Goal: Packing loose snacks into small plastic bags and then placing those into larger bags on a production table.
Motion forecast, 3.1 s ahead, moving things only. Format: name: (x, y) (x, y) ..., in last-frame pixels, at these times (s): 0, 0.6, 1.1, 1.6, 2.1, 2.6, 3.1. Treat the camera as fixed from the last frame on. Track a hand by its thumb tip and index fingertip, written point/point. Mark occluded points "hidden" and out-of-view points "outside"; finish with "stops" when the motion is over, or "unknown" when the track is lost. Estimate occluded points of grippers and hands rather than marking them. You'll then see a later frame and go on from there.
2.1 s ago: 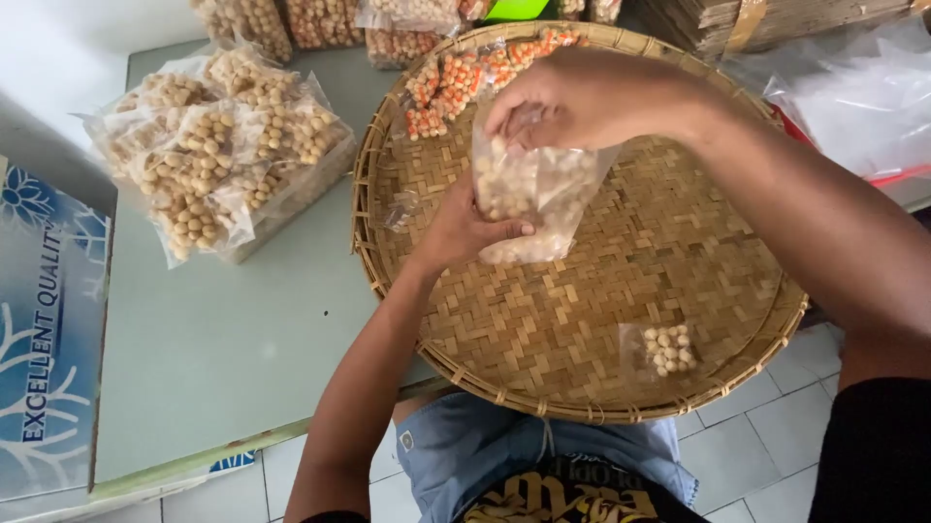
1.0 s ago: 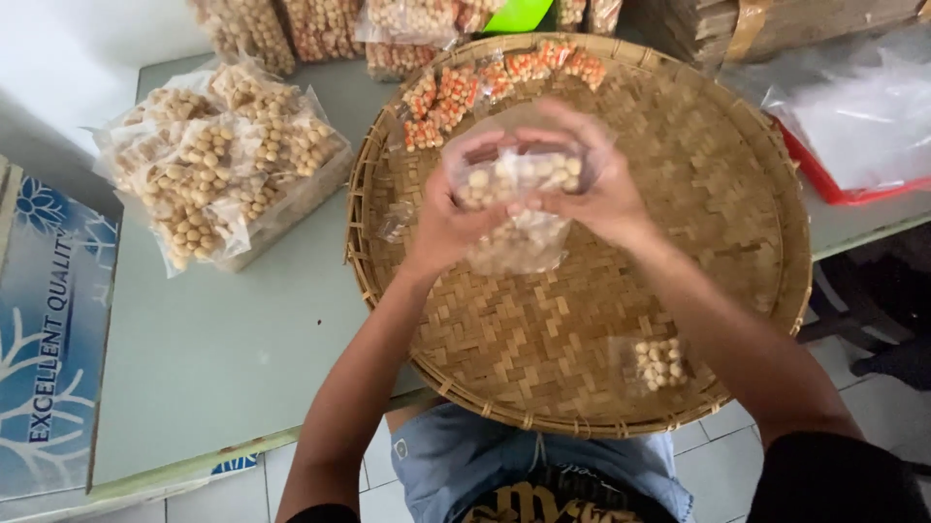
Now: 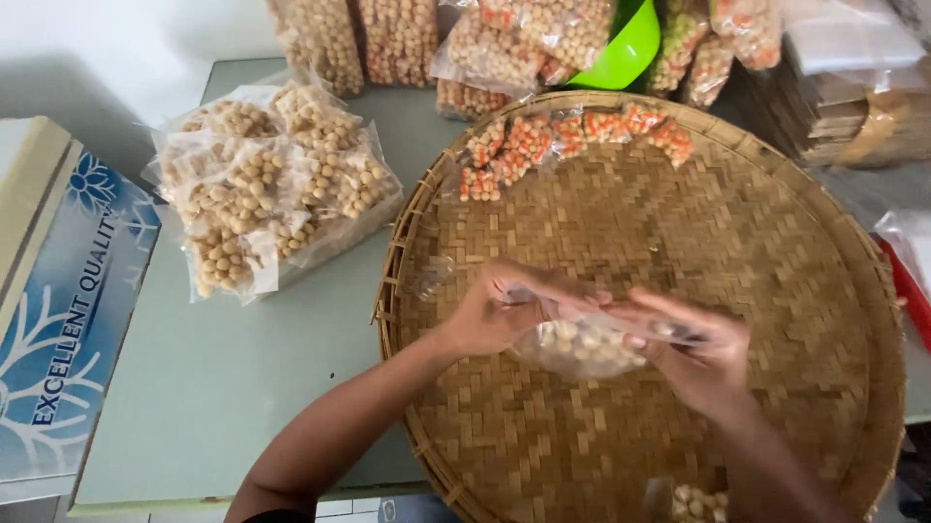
large clear bag filled with snack packets: (594, 336) (618, 325) (620, 322) (616, 313) (592, 298) (605, 254) (439, 74)
left hand: (566, 311)/(582, 312) (556, 316)/(604, 288) (579, 296)/(599, 265) (578, 297)/(585, 273) (557, 275)/(578, 252) (578, 309)/(570, 239) (436, 118)/(404, 69)
right hand: (633, 336)/(641, 290) (636, 346)/(650, 298) (737, 344)/(643, 328) (603, 363)/(623, 255) (535, 345)/(553, 296) (585, 343)/(616, 240) (609, 292)/(614, 238)

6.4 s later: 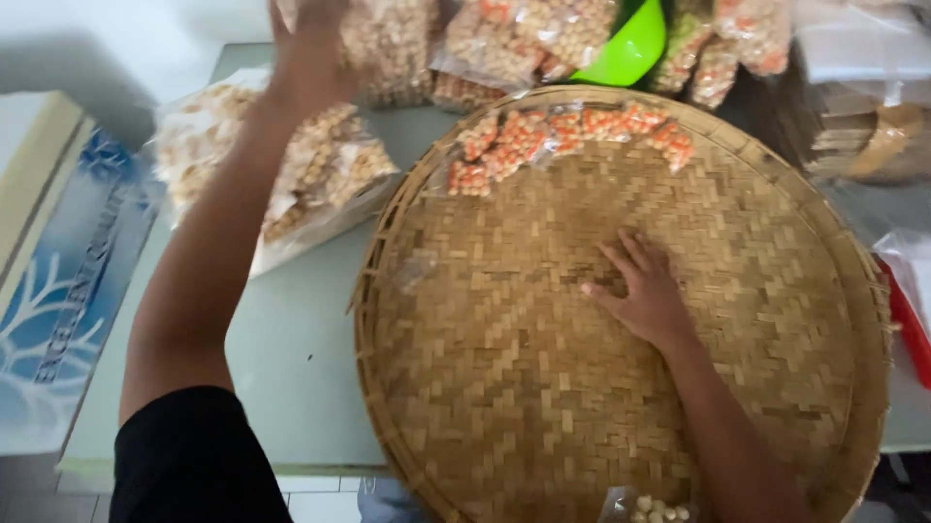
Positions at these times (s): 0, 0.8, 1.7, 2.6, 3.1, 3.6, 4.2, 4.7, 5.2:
large clear bag filled with snack packets: (378, 51) (444, 98) stops
large clear plastic bag: hidden hidden hidden hidden hidden (731, 175) (597, 201) (589, 213) (608, 300)
left hand: (376, 68)/outside (502, 237)/(488, 204) (572, 273)/(576, 223) (585, 302)/(607, 256) (591, 277)/(583, 222) (569, 230)/(577, 235) (543, 184)/(535, 203) (530, 184)/(505, 176) (582, 249)/(580, 249)
right hand: (584, 287)/(598, 244) (592, 287)/(607, 248) (742, 252)/(833, 235) (875, 282)/(859, 254) (889, 268)/(926, 235) (766, 271)/(733, 238) (702, 249)/(713, 222) (703, 241)/(695, 235) (632, 290)/(615, 258)

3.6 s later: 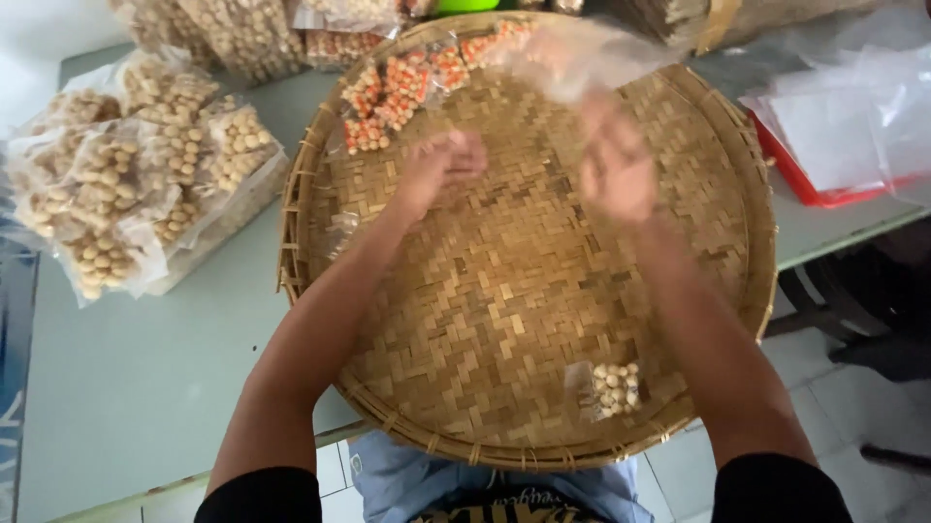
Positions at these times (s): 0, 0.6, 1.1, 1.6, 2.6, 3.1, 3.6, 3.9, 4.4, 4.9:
large clear plastic bag: (585, 58) (481, 120) (478, 134) (515, 206) (467, 138) (532, 195) (533, 178) (559, 195) (567, 181) (545, 174)
left hand: (465, 155)/(473, 158) (431, 120)/(430, 141) (413, 120)/(396, 125) (479, 167)/(478, 168) (412, 120)/(415, 125) (475, 193)/(481, 177) (464, 159)/(463, 133) (475, 182)/(490, 170) (478, 185)/(474, 183) (450, 139)/(466, 140)
right hand: (640, 139)/(602, 116) (581, 135)/(579, 104) (581, 128)/(570, 123) (531, 189)/(508, 165) (570, 137)/(565, 135) (513, 202)/(489, 165) (527, 173)/(491, 158) (505, 195)/(487, 153) (514, 199)/(524, 116) (520, 185)/(518, 150)

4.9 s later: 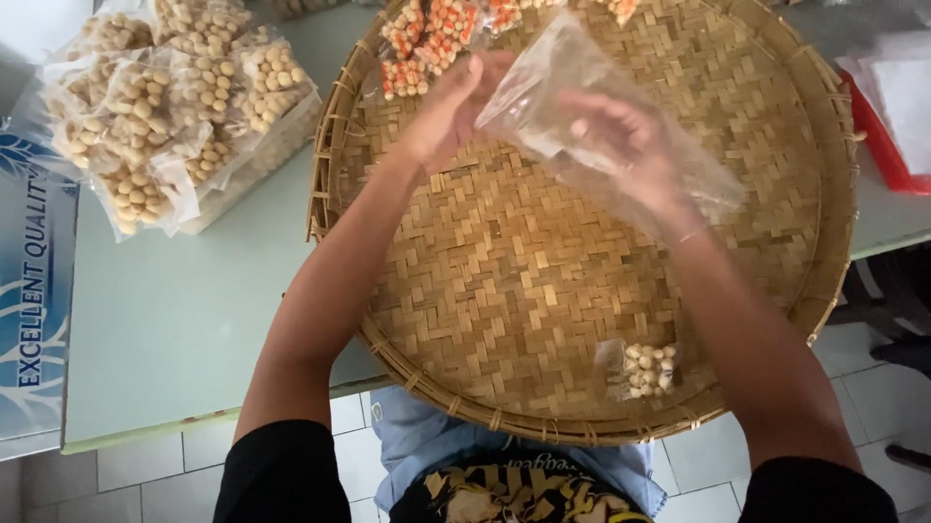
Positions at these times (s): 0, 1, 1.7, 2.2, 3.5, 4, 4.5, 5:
large clear plastic bag: (604, 128) (594, 166) (588, 178) (571, 175) (494, 121) (474, 97) (419, 109) (436, 127)
small packet of beige snack balls: (643, 369) (643, 369) (643, 369) (643, 369) (643, 369) (659, 270) (594, 135) (606, 121)
left hand: (500, 80)/(516, 82) (519, 127)/(535, 74) (532, 107)/(540, 91) (515, 97)/(533, 87) (412, 30)/(442, 42) (374, 16)/(379, 17) (318, 56)/(381, 53) (346, 44)/(409, 51)
right hand: (573, 139)/(578, 97) (526, 174)/(532, 101) (570, 192)/(537, 137) (509, 180)/(517, 134) (596, 348)/(563, 309) (649, 282)/(644, 244) (593, 172)/(575, 127) (610, 119)/(617, 105)

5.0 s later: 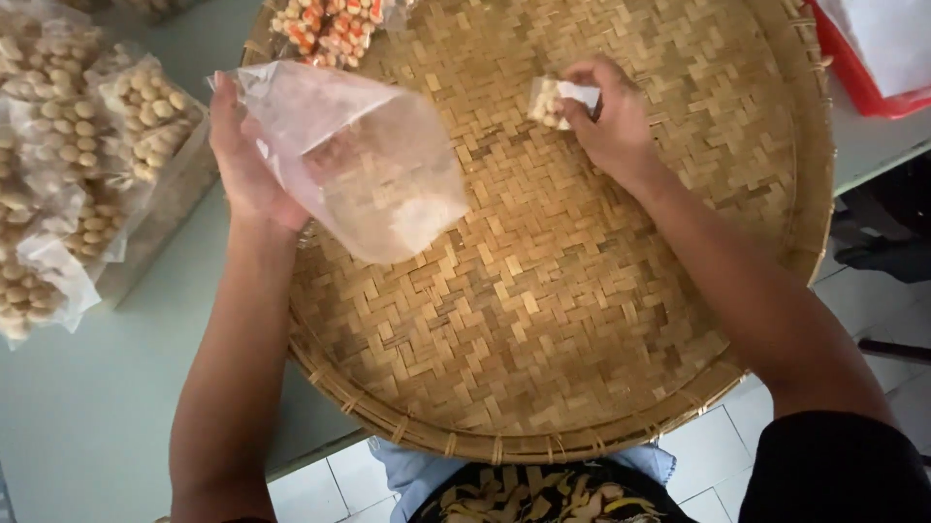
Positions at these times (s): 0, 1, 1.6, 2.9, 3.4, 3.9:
large clear plastic bag: (361, 157) (374, 113) (426, 208) (414, 159) (405, 161) (427, 145)
small packet of beige snack balls: (557, 103) (536, 133) (318, 200) (306, 176) (295, 187) (333, 142)
left hand: (215, 83)/(305, 68) (179, 100)/(228, 71) (219, 117)/(333, 105) (247, 104)/(285, 69) (226, 108)/(288, 70) (227, 122)/(315, 110)
right hand: (561, 99)/(566, 82) (589, 133)/(544, 107) (359, 199)/(316, 105) (339, 154)/(333, 134) (341, 202)/(319, 133) (392, 140)/(366, 138)

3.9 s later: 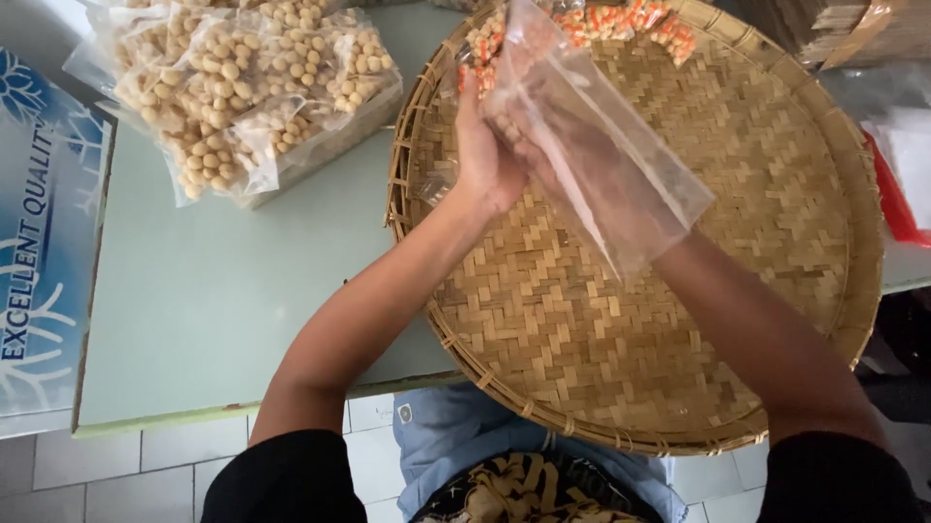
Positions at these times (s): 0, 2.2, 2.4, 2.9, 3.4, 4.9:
large clear plastic bag: (596, 142) hidden (482, 55) (552, 121) (545, 120) (541, 118)
small packet of beige snack balls: (512, 122) hidden (402, 22) (502, 99) (496, 95) (489, 97)
small packet of beige snack balls: hidden (568, 171) (612, 182) (614, 171) (605, 165) (594, 170)
right hand: (552, 137)/(530, 130) (594, 128)/(593, 118) (652, 149)/(661, 144) (621, 159)/(641, 125) (615, 176)/(616, 162) (588, 199)/(599, 164)

